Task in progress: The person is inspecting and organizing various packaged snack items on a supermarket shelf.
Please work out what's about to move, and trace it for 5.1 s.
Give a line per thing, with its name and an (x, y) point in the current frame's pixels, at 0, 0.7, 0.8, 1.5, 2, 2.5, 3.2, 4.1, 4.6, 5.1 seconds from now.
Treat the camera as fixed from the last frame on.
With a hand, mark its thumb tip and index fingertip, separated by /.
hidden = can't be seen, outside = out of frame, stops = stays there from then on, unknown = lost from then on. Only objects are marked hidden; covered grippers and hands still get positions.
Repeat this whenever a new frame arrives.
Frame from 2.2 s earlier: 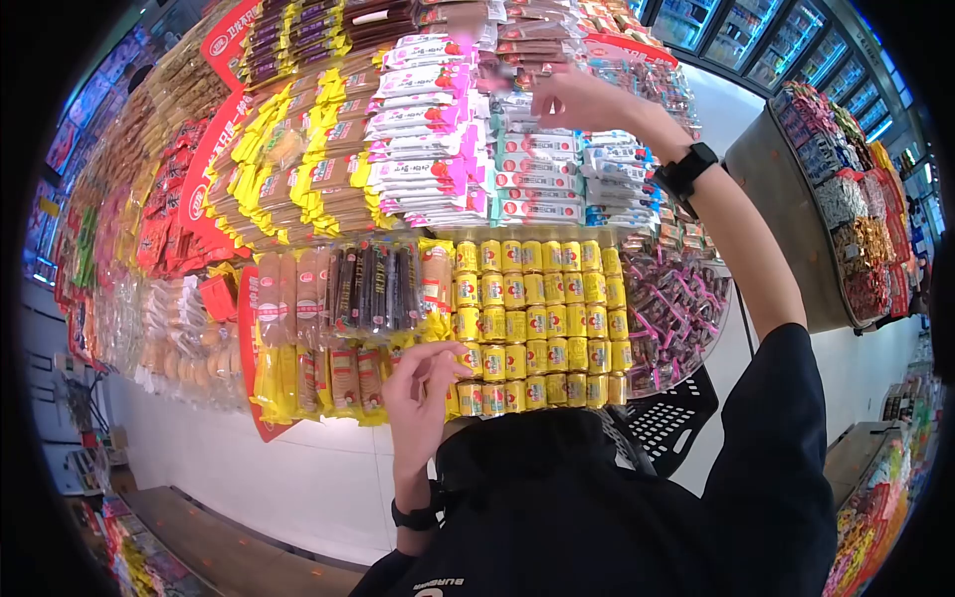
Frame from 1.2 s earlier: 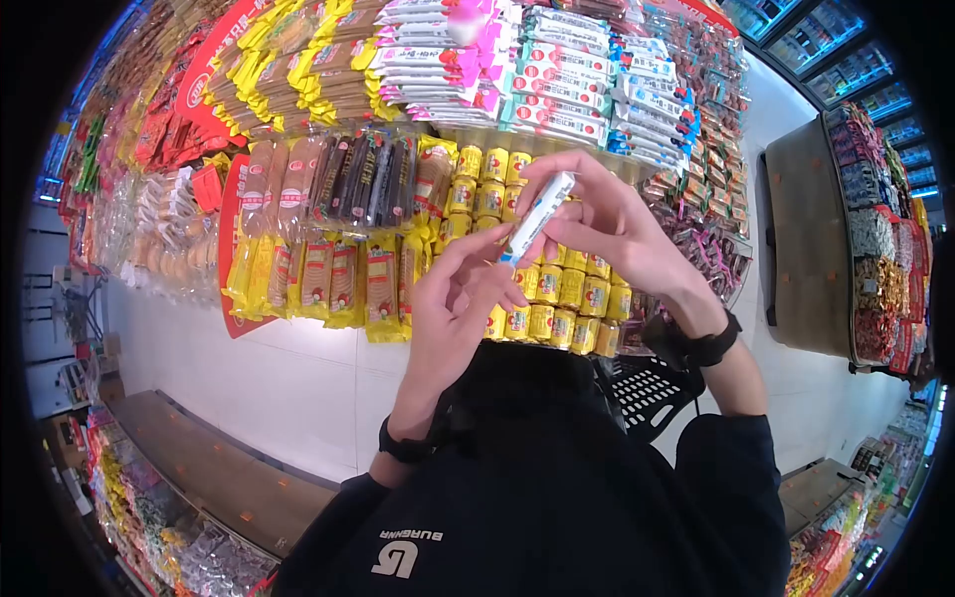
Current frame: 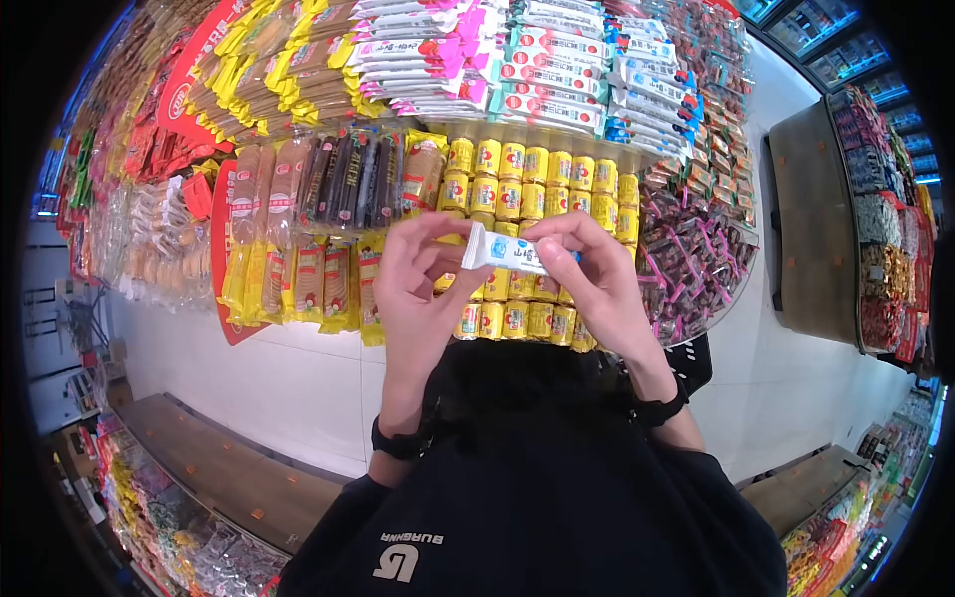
white and blue snack bar: (516, 252) (503, 268) (504, 268) (504, 278) (506, 261) (508, 280) (657, 35) (647, 53) (644, 48) hidden
left hand: (493, 266)/(459, 219) (485, 286)/(461, 244) (487, 288)/(463, 246) (487, 290)/(463, 244) (489, 277)/(466, 235) (506, 294)/(501, 266) (484, 280)/(484, 261) (475, 270)/(474, 249) (463, 269)/(463, 250) (451, 273)/(450, 253)
right hand: (537, 252)/(525, 241) (523, 287)/(529, 254) (523, 288)/(530, 255) (521, 295)/(521, 266) (524, 284)/(525, 252) (523, 300)/(520, 272) (664, 46)/(663, 30) (651, 51)/(643, 47) outside (571, 6)/outside

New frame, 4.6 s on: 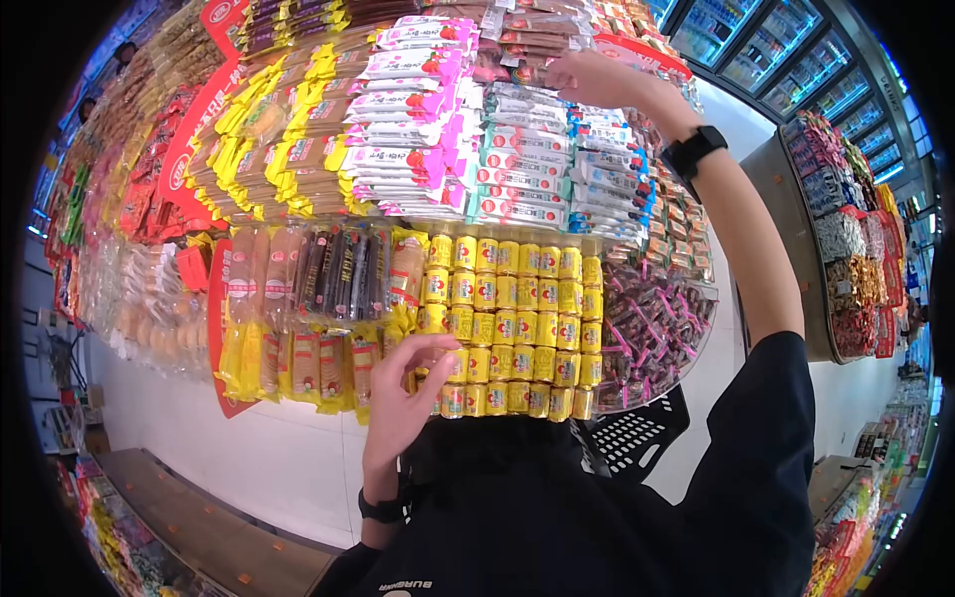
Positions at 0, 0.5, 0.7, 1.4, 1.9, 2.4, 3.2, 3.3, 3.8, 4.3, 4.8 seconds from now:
white and blue snack bar: hidden (522, 75) (531, 62) (487, 342) (492, 353) (491, 358) (619, 109) (607, 122) (610, 130) hidden hidden
white and blue snack bar: hidden hidden hidden hidden hidden hidden hidden hidden (531, 93) (522, 90) (537, 133)
left hand: (450, 359)/(450, 342) (441, 363)/(439, 345) (445, 362)/(443, 344) (478, 358)/(473, 327) (481, 364)/(483, 339) (476, 361)/(469, 346) (449, 361)/(456, 361) (443, 361)/(450, 361) (450, 358)/(456, 360) (427, 370)/(434, 370) (426, 377)/(435, 363)
right hand: (560, 90)/(549, 79) (538, 98)/(529, 80) (548, 69)/(542, 53) (513, 362)/(516, 332) (532, 362)/(537, 345) (511, 377)/(519, 351) (621, 117)/(613, 97) (613, 128)/(606, 111) (573, 106)/(566, 94) (540, 115)/(536, 94) (560, 151)/(562, 120)

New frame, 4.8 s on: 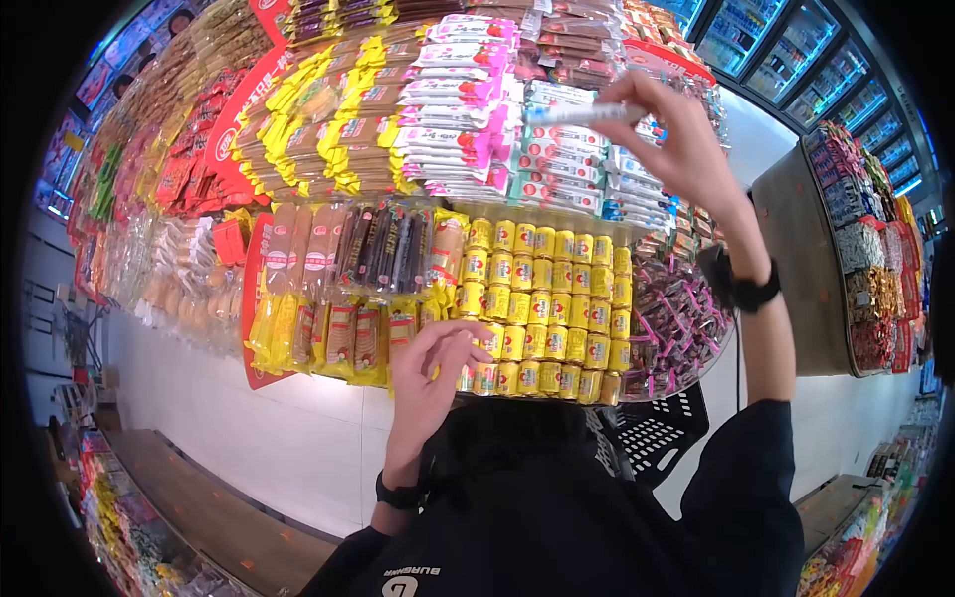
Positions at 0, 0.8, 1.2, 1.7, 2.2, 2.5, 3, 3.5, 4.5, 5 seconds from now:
white and blue snack bar: (582, 113) (401, 338) (366, 378) (370, 378) (373, 365) (380, 364) (398, 352) (401, 349) (547, 212) (639, 115)
left hand: (468, 341)/(476, 328) (404, 369)/(385, 337) (380, 393)/(350, 365) (385, 388)/(354, 346) (367, 380)/(353, 348) (377, 382)/(356, 351) (390, 366)/(377, 329) (389, 363)/(376, 333) (424, 362)/(415, 323) (405, 348)/(404, 321)
right hand: (600, 133)/(602, 107) (425, 345)/(448, 304) (377, 365)/(370, 348) (401, 400)/(402, 355) (402, 389)/(412, 347) (407, 385)/(418, 347) (421, 377)/(433, 336) (423, 375)/(432, 337) (560, 225)/(555, 199) (633, 118)/(636, 108)

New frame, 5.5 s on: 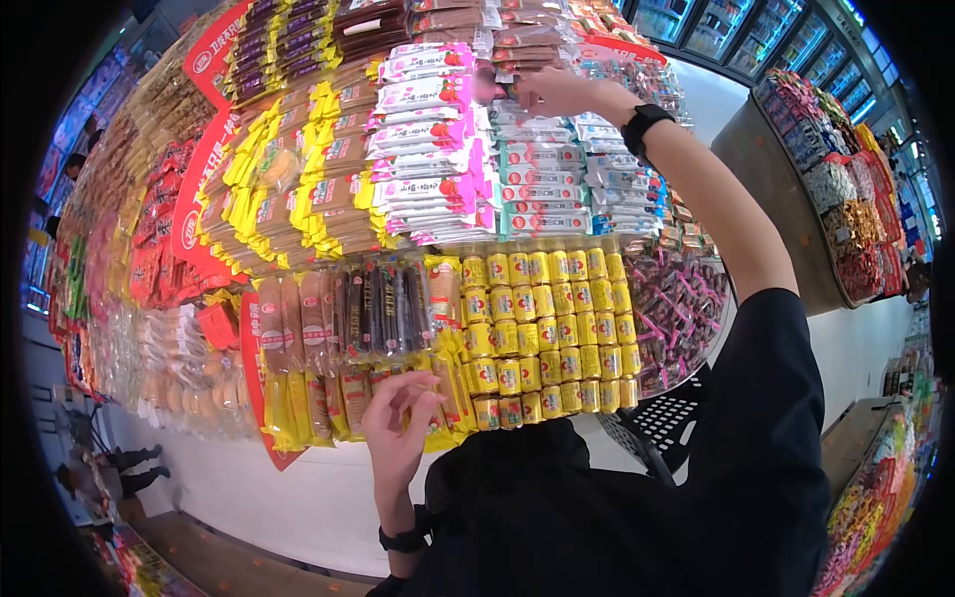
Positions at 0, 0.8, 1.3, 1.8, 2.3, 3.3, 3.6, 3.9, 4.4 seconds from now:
white and blue snack bar: (522, 101) (524, 58) (460, 422) (433, 417) (439, 427) (630, 121) (606, 133) stops
left hand: (430, 397)/(424, 376) (415, 418)/(408, 396) (457, 428)/(435, 397) (431, 436)/(421, 418) (429, 417)/(448, 410) (440, 405)/(456, 393) (429, 405)/(444, 392) (425, 407)/(439, 393) (419, 430)/(413, 410)
right hand: (529, 110)/(527, 103) (540, 59)/(542, 51) (454, 413)/(437, 415) (469, 430)/(457, 422) (478, 452)/(463, 440) (633, 137)/(633, 116) (624, 139)/(627, 132) (641, 127)/(645, 118) (730, 390)/(723, 391)

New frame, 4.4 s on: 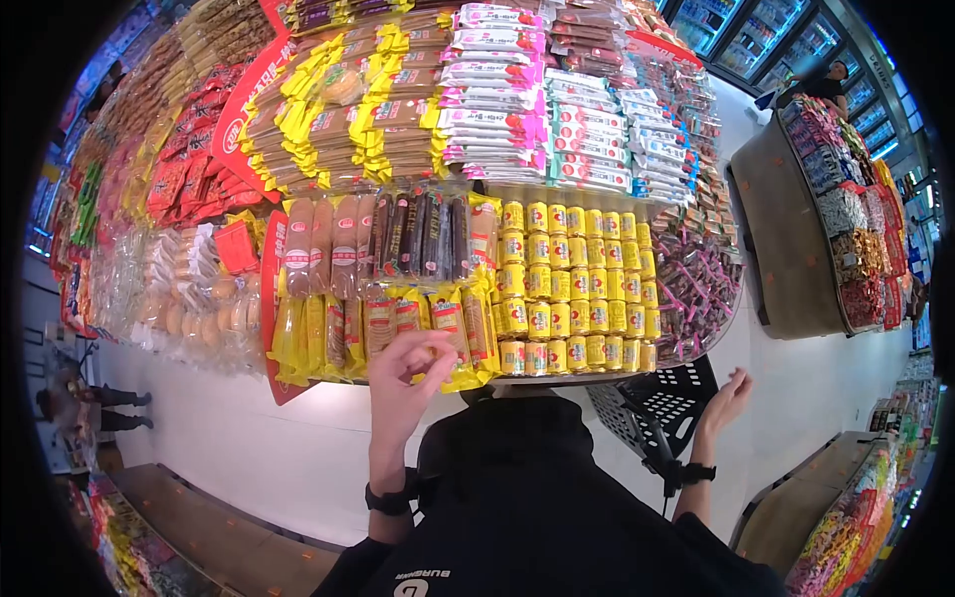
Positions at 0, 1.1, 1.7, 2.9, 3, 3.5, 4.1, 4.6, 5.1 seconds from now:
black shopping basket: (658, 409) (667, 406) (681, 403) (597, 442) (585, 443) (562, 436) (458, 424) (330, 421) (239, 404)
left hand: (450, 358)/(446, 336) (466, 394)/(489, 361) (483, 373)/(490, 353) (364, 444)/(367, 447) (355, 451)/(358, 454) (355, 483)/(357, 485) (315, 384)/(316, 381) (285, 401)/(288, 404) (288, 403)/(288, 404)
right hand: (741, 371)/(733, 373) (647, 419)/(660, 426) (649, 419)/(657, 420) (640, 419)/(651, 420) (630, 425)/(640, 424) (564, 428)/(576, 431) (483, 427)/(492, 435) (438, 436)/(453, 443) (424, 437)/(437, 438)

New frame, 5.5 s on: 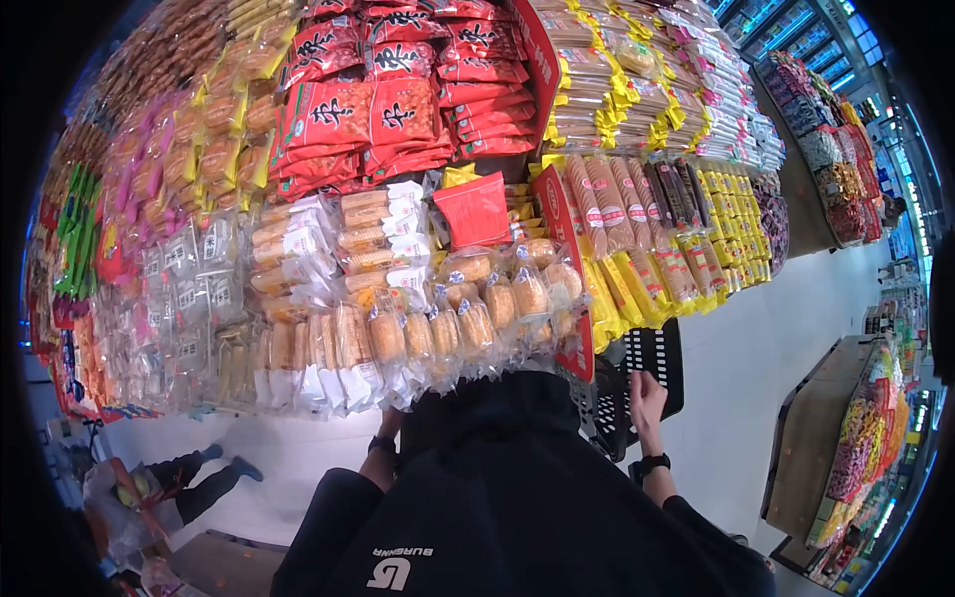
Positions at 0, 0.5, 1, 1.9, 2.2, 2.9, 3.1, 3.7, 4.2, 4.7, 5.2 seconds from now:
red date snack packet: (475, 210) (472, 211) (485, 223) (479, 262) (495, 273) (456, 291) (460, 281) (462, 305) (419, 278) (466, 275) (456, 279)
left hand: (407, 399)/(405, 394) (408, 395)/(405, 395) (414, 427)/(409, 427) (438, 400)/(436, 397) (492, 419)/(501, 367) (446, 299)/(440, 272) (446, 306)/(437, 275) (453, 347)/(436, 336) (421, 317)/(379, 276) (436, 316)/(399, 268) (436, 314)/(408, 279)
right hand: (636, 373)/(635, 383) (520, 241)/(509, 190) (507, 220)/(501, 204) (523, 302)/(542, 298) (522, 316)/(555, 322) (477, 305)/(483, 282) (485, 299)/(486, 273) (482, 322)/(477, 306) (452, 331)/(471, 262) (516, 275)/(473, 248) (491, 284)/(475, 260)

